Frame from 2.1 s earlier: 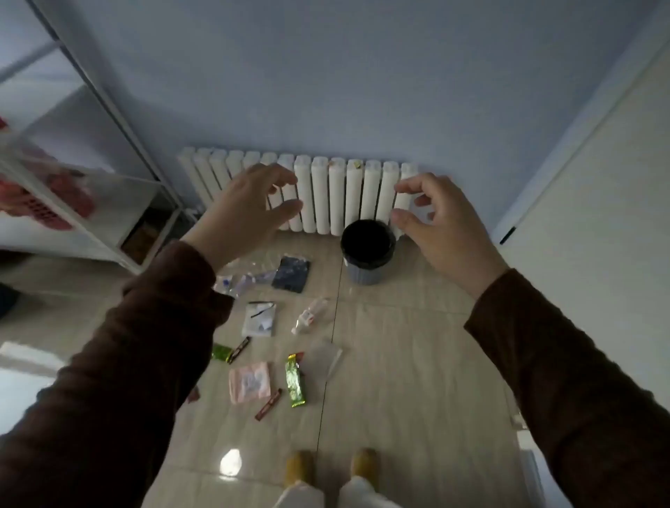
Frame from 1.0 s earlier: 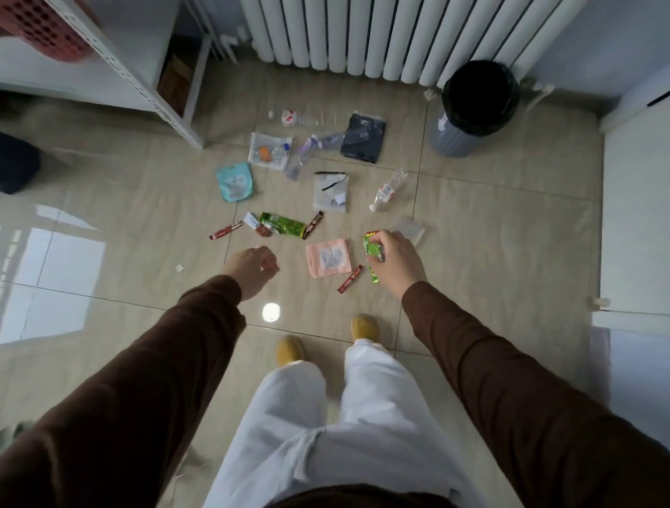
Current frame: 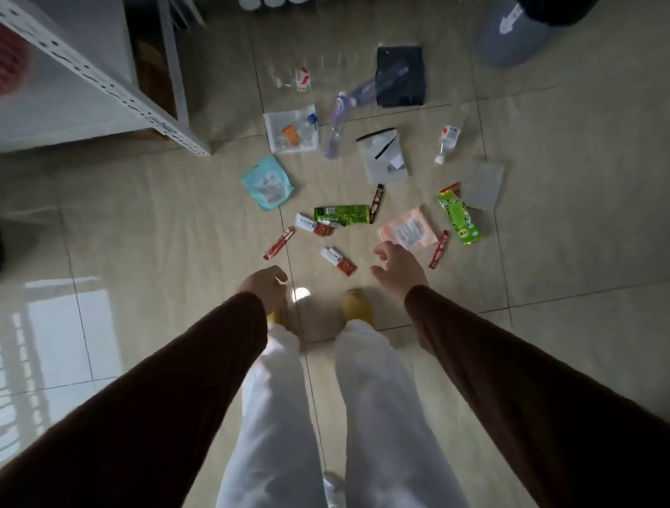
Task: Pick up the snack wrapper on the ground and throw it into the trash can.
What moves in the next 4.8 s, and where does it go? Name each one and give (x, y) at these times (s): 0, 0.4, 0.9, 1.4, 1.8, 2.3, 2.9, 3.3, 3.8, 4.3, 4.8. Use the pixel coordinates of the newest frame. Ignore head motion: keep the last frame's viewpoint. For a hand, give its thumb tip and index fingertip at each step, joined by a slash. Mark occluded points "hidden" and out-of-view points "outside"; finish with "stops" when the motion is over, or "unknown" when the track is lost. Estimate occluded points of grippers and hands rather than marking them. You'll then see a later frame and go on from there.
red stick wrapper: (278, 244) (278, 244) (285, 240) (318, 235) (297, 213) (270, 185) (305, 198) (356, 218) (475, 237) (549, 182) (649, 114)
white and brown sachet: (338, 261) (338, 261) (332, 256) (338, 223) (341, 215) (372, 207) (365, 227) (417, 268) (539, 304) (636, 243) outside
white and brown sachet: (314, 225) (314, 225) (314, 225) (319, 227) (320, 222) (273, 182) (309, 203) (359, 225) (471, 248) (541, 196) (636, 133)
green snack wrapper: (342, 215) (342, 215) (342, 215) (340, 213) (333, 217) (367, 207) (362, 227) (407, 262) (514, 290) (598, 235) (657, 162)
dark coffee stick wrapper: (376, 203) (376, 203) (376, 203) (376, 203) (376, 203) (376, 190) (352, 219) (399, 252) (525, 286) (616, 226) outside
teal pouch: (267, 182) (267, 182) (267, 182) (267, 182) (267, 182) (269, 177) (320, 208) (374, 226) (491, 251) (561, 196) (654, 130)
left hand: (282, 285)/(284, 282) (273, 263)/(269, 252) (280, 252)/(277, 239) (313, 236)/(312, 233) (308, 231)/(311, 226) (276, 187)/(263, 191) (304, 210)/(300, 190) (356, 235)/(357, 233) (472, 256)/(474, 255) (549, 202)/(543, 198) (647, 137)/(647, 131)
right hand: (374, 268)/(376, 254) (335, 264)/(340, 261) (338, 264)/(344, 253) (343, 228)/(347, 226) (347, 219)/(349, 210) (368, 208)/(374, 209) (363, 225)/(373, 218) (414, 261)/(419, 260) (538, 298)/(541, 294) (634, 240)/(640, 235) outside

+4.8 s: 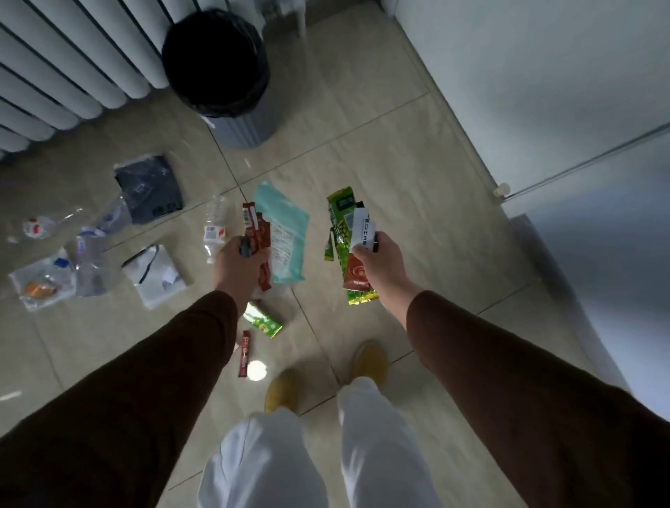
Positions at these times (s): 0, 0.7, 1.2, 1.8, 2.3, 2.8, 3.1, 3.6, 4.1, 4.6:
red stick wrapper: (250, 228) (180, 79) (183, 40) hidden hidden hidden hidden hidden hidden hidden
white and brown sachet: (360, 248) (271, 80) (219, 28) hidden hidden hidden hidden hidden hidden hidden
white and brown sachet: (263, 243) (201, 105) (198, 67) hidden hidden hidden hidden hidden hidden hidden
green snack wrapper: (347, 241) (262, 88) (222, 48) hidden hidden hidden hidden hidden hidden hidden
dark coffee stick wrapper: (330, 247) (244, 93) hidden hidden hidden hidden hidden hidden hidden hidden
teal pouch: (283, 234) (212, 83) (192, 31) hidden hidden hidden hidden hidden hidden hidden
pink pouch: (218, 347) (218, 347) (218, 347) (218, 347) (218, 347) (218, 347) (218, 347) (213, 346) (210, 334) (187, 290)
red stick wrapper: (244, 353) (244, 353) (244, 353) (244, 353) (244, 353) (244, 353) (244, 353) (243, 353) (241, 321) (252, 310)
green snack wrapper: (263, 319) (263, 319) (263, 319) (263, 319) (263, 319) (263, 319) (263, 319) (263, 319) (250, 309) (251, 305)
translucent bag with black zip: (154, 275) (154, 275) (154, 275) (154, 275) (154, 275) (154, 275) (154, 275) (154, 275) (154, 275) (144, 265)
left hand: (267, 248)/(263, 244) (201, 97)/(194, 93) (185, 36)/(161, 44) (167, 166)/(154, 156) (175, 317)/(163, 304) (131, 399)/(124, 381) (152, 398)/(145, 379) (194, 352)/(182, 334) (184, 327)/(184, 329) (172, 279)/(173, 260)
right hand: (356, 245)/(361, 240) (264, 78)/(272, 76) (218, 14)/(233, 21) (223, 119)/(219, 106) (237, 255)/(232, 243) (209, 341)/(213, 327) (220, 360)/(226, 342) (231, 352)/(247, 344) (236, 328)/(241, 328) (248, 315)/(251, 311)

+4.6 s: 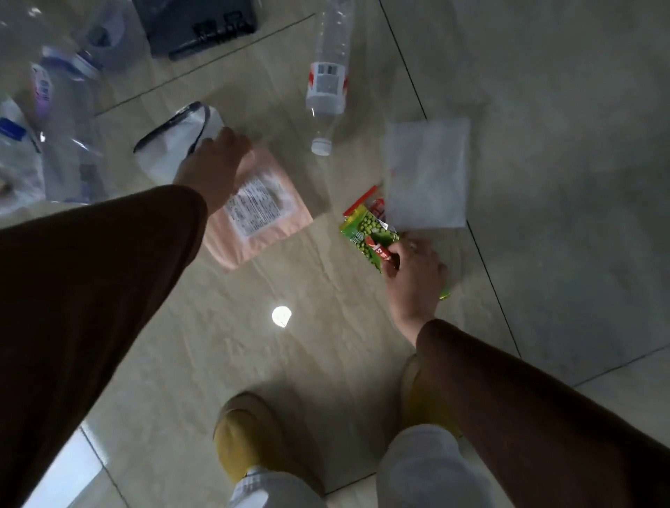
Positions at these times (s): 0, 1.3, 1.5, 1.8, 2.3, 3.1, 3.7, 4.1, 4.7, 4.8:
pink pouch: (256, 206) (397, 235) (389, 245) (373, 238) (461, 38) hidden outside hidden hidden hidden
red stick wrapper: (380, 250) (453, 173) (454, 175) (502, 184) outside hidden hidden outside hidden hidden
green snack wrapper: (377, 241) (434, 163) (432, 176) (477, 187) outside hidden outside outside hidden hidden
translucent bag with black zip: (180, 144) (337, 270) (335, 278) (341, 307) (453, 221) hidden outside hidden hidden hidden
small red wrapper: (367, 203) hidden hidden (377, 180) outside hidden hidden hidden hidden hidden
clear plastic bag: (427, 174) (411, 149) (403, 158) (446, 161) outside hidden outside outside outside outside
left hand: (237, 179)/(239, 138) (374, 216)/(373, 207) (369, 219)/(369, 205) (352, 236)/(350, 235) outside unknown
right hand: (388, 260)/(391, 252) (441, 189)/(444, 187) (437, 194)/(458, 182) (481, 194)/(483, 196) outside unknown

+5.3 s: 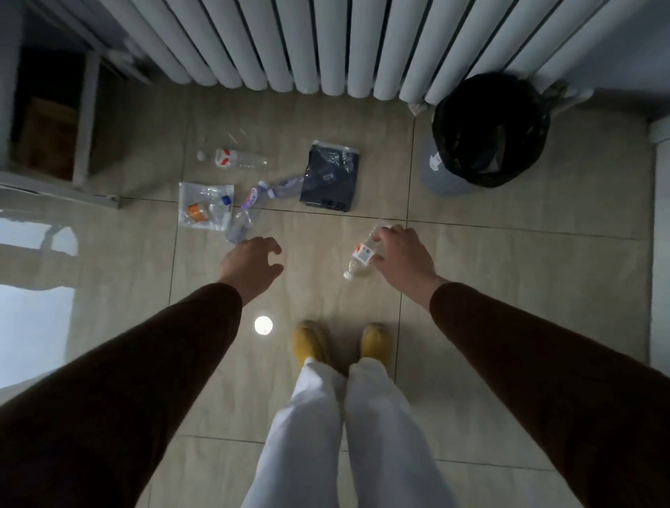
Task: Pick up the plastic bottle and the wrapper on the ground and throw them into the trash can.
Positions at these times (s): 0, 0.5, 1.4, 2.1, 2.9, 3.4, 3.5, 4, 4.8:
small bottle with blue cap and orange label: (206, 209) (206, 209) (206, 209) (219, 208) (200, 202) (195, 169) (200, 162) (272, 199) (483, 132)
white pouch: (205, 206) (205, 206) (205, 206) (208, 201) (213, 206) (214, 174) (219, 169) (292, 205) (479, 141)
Ganten bottle with purple label: (245, 214) (245, 214) (245, 214) (244, 211) (228, 178) (243, 182) (253, 185) (325, 263) (511, 211)
left hand: (282, 265)/(279, 251) (156, 267)/(159, 254) (158, 194)/(167, 182) (212, 217)/(212, 199) (195, 208)/(191, 196) (189, 178)/(186, 167) (192, 173)/(191, 161) (264, 215)/(266, 197) (484, 151)/(474, 131)
right hand: (375, 254)/(376, 239) (250, 261)/(252, 245) (213, 207)/(224, 199) (228, 207)/(253, 211) (219, 188)/(236, 177) (226, 191)/(253, 186) (232, 195)/(260, 192) (301, 263)/(334, 266) (490, 205)/(517, 211)

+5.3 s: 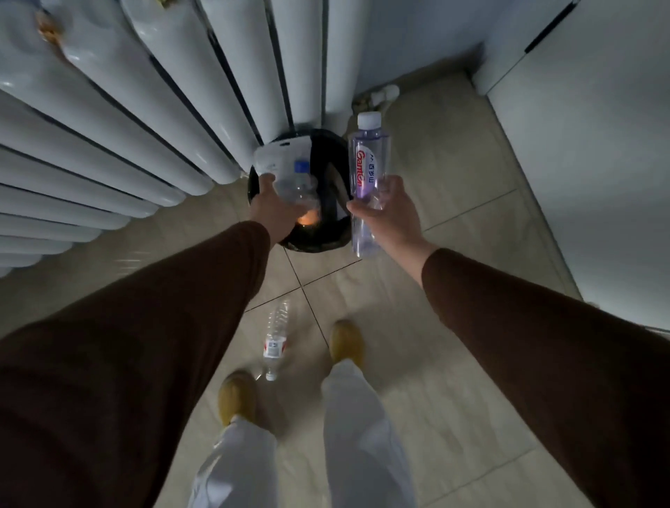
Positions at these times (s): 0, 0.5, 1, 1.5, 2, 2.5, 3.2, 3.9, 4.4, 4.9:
white pouch: (283, 168) (275, 179) stops
Ganten bottle with purple label: (367, 183) (307, 195) hidden hidden hidden hidden hidden hidden hidden hidden
clear bottle with red and white label: (85, 326) (85, 326) (85, 326) (85, 326) (85, 326) (85, 326) (109, 323) (194, 299) (191, 306) (196, 320)
purple-tinted clear bottle: (161, 315) (161, 315) (161, 315) (161, 315) (161, 315) (161, 315) (175, 318) (254, 328) (234, 343) (242, 393)
dark plastic zip bag: (199, 281) (199, 281) (199, 281) (199, 281) (199, 281) (199, 281) (199, 281) (203, 284) (196, 292) (207, 296)
clear bottle with red and white label: (275, 339) (275, 339) (275, 339) (275, 339) (275, 339) (275, 339) (275, 339) (279, 327) (261, 340) (278, 395)
left hand: (305, 206)/(277, 179) (266, 242)/(253, 227) (165, 353)/(161, 326) (58, 473)/(58, 443) outside (52, 362)/(56, 327) (117, 331)/(112, 308) (201, 303)/(192, 300) (193, 322)/(185, 304) (182, 361)/(178, 315)
right hand: (347, 205)/(372, 190) (319, 214)/(337, 190) (226, 332)/(233, 300) (146, 432)/(151, 398) (79, 421)/(89, 393) (141, 338)/(138, 314) (182, 324)/(186, 305) (239, 337)/(264, 333) (215, 346)/(245, 345) (212, 400)/(252, 393)

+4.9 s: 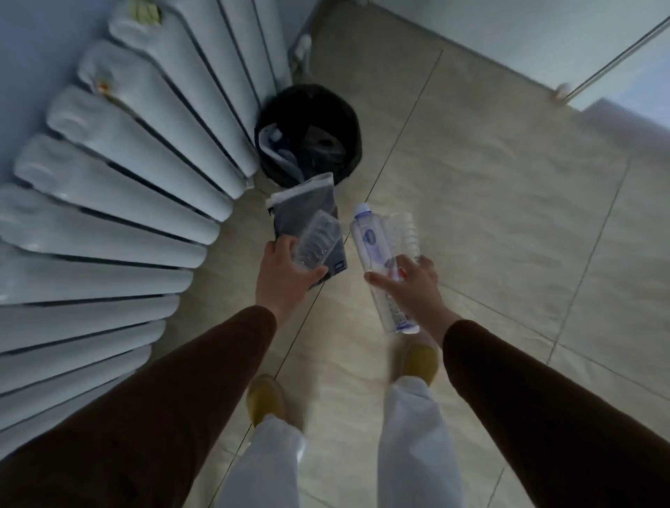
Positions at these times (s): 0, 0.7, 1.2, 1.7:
clear bottle with red and white label: (312, 247) (320, 119) (324, 128) (328, 135)
purple-tinted clear bottle: (381, 267) (403, 156) (343, 120) (305, 115)
dark plastic zip bag: (307, 225) (298, 89) (293, 105) (293, 105)
clear bottle with red and white label: (404, 257) (422, 157) (366, 138) (327, 89)
left hand: (327, 269)/(299, 248) (342, 122)/(310, 115) (299, 143)/(284, 140) (293, 146)/(281, 147)
right hand: (368, 276)/(386, 271) (393, 163)/(403, 164) (333, 120)/(343, 139) (308, 99)/(328, 125)

